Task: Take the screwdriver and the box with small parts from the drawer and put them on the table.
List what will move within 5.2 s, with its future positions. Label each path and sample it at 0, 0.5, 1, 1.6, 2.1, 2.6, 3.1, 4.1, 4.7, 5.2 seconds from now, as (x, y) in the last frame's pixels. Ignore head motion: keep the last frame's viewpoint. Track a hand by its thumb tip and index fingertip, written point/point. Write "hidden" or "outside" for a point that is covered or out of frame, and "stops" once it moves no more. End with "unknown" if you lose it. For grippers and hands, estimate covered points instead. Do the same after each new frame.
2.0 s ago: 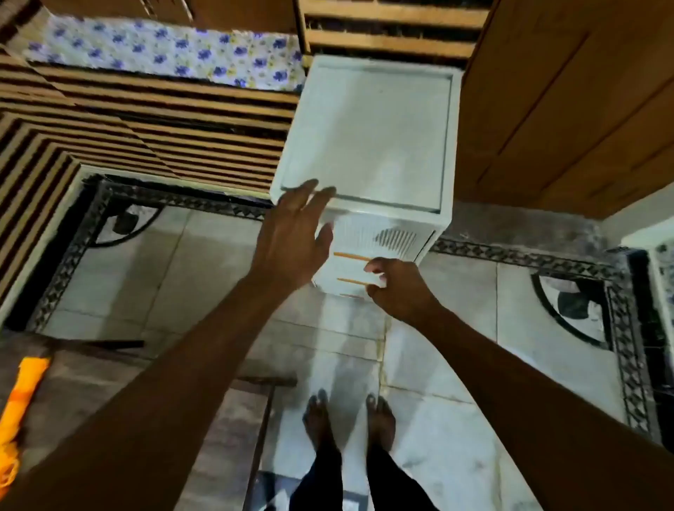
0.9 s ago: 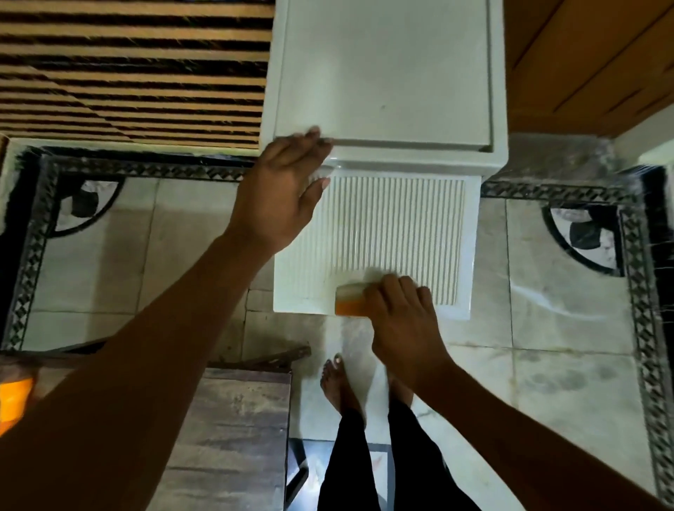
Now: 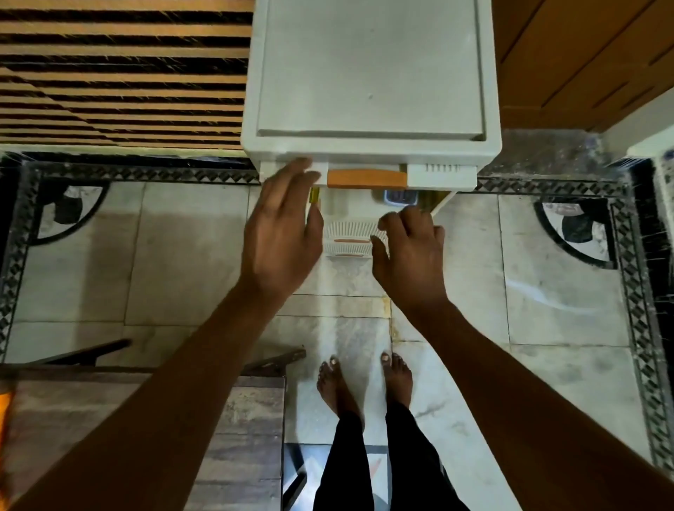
white ribbed cabinet flap with orange handle: (368, 176) (368, 176) (368, 176) (368, 176) (368, 176) (368, 176) (365, 175) (372, 210) (368, 191) (369, 189)
yellow screwdriver: (314, 195) (314, 195) (325, 210) (340, 228) (327, 79) (323, 87) stops
small blue-lidded box with parts: (399, 197) (401, 198) (398, 207) (427, 224) (416, 71) (412, 77) stops
left hand: (311, 201)/(309, 175) (336, 226)/(338, 207) (320, 193)/(313, 190) (342, 256)/(339, 247) (331, 96)/(317, 93) (318, 97)/(296, 91) (286, 163)/(270, 171) (331, 174)/(294, 129) (320, 180)/(291, 129) (330, 169)/(304, 134)
right hand: (382, 241)/(389, 229) (393, 199)/(404, 207) (392, 222)/(399, 227) (440, 250)/(448, 269) (416, 88)/(412, 109) (446, 123)/(435, 143) (449, 162)/(449, 181) (415, 262)/(419, 262) (366, 214)/(373, 213) (437, 165)/(433, 172)

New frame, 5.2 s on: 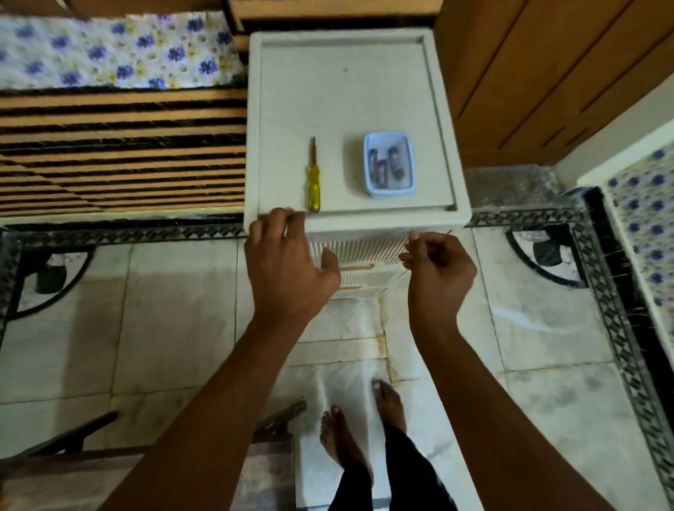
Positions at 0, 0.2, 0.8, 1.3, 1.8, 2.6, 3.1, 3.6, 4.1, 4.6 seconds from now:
yellow screwdriver: (314, 177) (314, 177) (304, 205) (196, 469) outside hidden outside outside outside outside
small blue-lidded box with parts: (389, 163) (389, 163) (378, 189) (329, 375) hidden hidden hidden outside outside outside
left hand: (327, 248)/(301, 218) (323, 189)/(295, 198) (309, 213)/(306, 227) outside unknown
right hand: (418, 236)/(416, 241) (435, 183)/(441, 184) (390, 189)/(410, 200) (363, 395)/(398, 418) unknown

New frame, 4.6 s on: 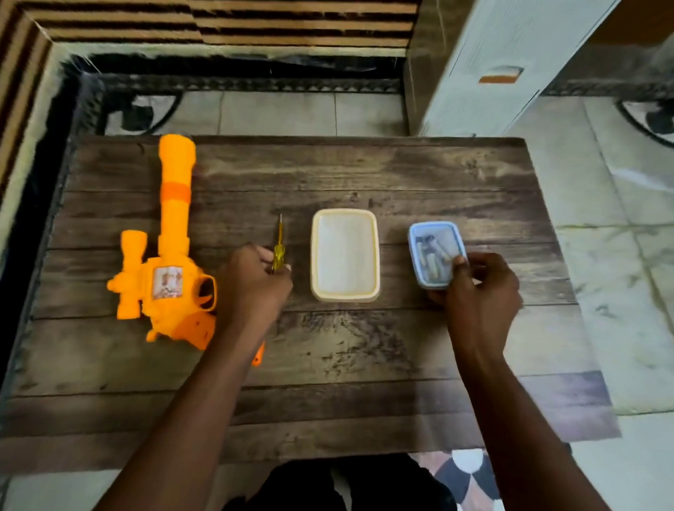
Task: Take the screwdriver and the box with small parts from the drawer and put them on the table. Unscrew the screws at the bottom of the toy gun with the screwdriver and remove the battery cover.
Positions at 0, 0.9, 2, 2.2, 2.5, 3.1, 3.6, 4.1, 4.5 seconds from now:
yellow screwdriver: (279, 251) (333, 508) (275, 308) (290, 295) (272, 298) (262, 296) (245, 324) (223, 345) (221, 330)
left hand: (290, 265)/(279, 264) outside (202, 301)/(134, 315) (205, 301)/(182, 303) (206, 305)/(183, 296) (229, 298)/(220, 289) (228, 300)/(220, 290) (225, 301)/(214, 285) (226, 299)/(213, 284)
right hand: (461, 256)/(456, 258) (379, 473)/(361, 465) (251, 313)/(246, 305) (274, 296)/(266, 299) (262, 299)/(253, 306) (247, 306)/(249, 305) (247, 333)/(231, 309) (216, 340)/(226, 322) (225, 324)/(210, 300)

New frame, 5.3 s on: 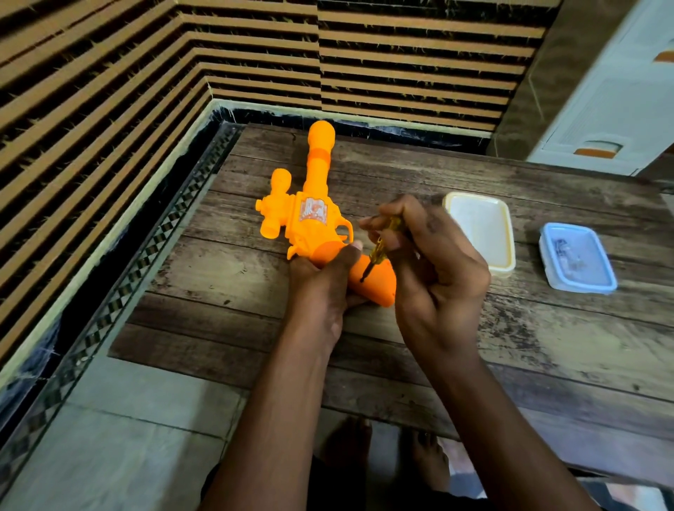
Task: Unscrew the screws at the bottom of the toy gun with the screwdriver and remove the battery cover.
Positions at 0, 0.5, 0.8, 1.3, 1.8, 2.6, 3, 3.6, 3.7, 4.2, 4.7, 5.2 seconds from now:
left hand: (358, 242)/(344, 234) (358, 243)/(347, 237) (358, 248)/(350, 241) (359, 243)/(346, 234) (357, 244)/(344, 236) (356, 244)/(345, 234) (356, 244)/(347, 232) (358, 243)/(358, 236) (357, 243)/(349, 235) stops
right hand: (390, 234)/(389, 210) (393, 233)/(390, 219) (395, 247)/(382, 222) (401, 232)/(392, 206) (405, 242)/(392, 214) (391, 234)/(380, 212) (392, 230)/(382, 217) (389, 230)/(383, 212) (390, 229)/(389, 202) (402, 229)/(390, 210) (389, 228)/(385, 207) (392, 222)/(387, 203)

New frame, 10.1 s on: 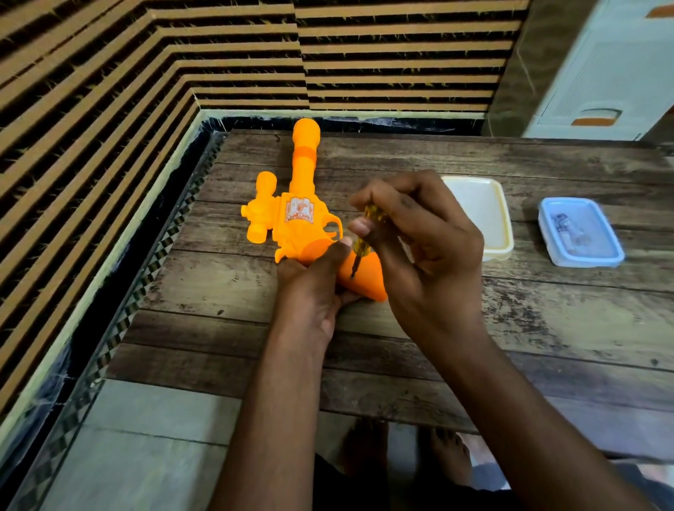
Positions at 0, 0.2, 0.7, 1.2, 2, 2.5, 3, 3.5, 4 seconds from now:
right hand: (367, 216)/(359, 197) (380, 211)/(362, 193) (370, 213)/(360, 194) (375, 209)/(366, 195) (374, 212)/(363, 191) (377, 211)/(366, 194) (374, 214)/(368, 189) (375, 223)/(360, 196) (368, 222)/(360, 192)

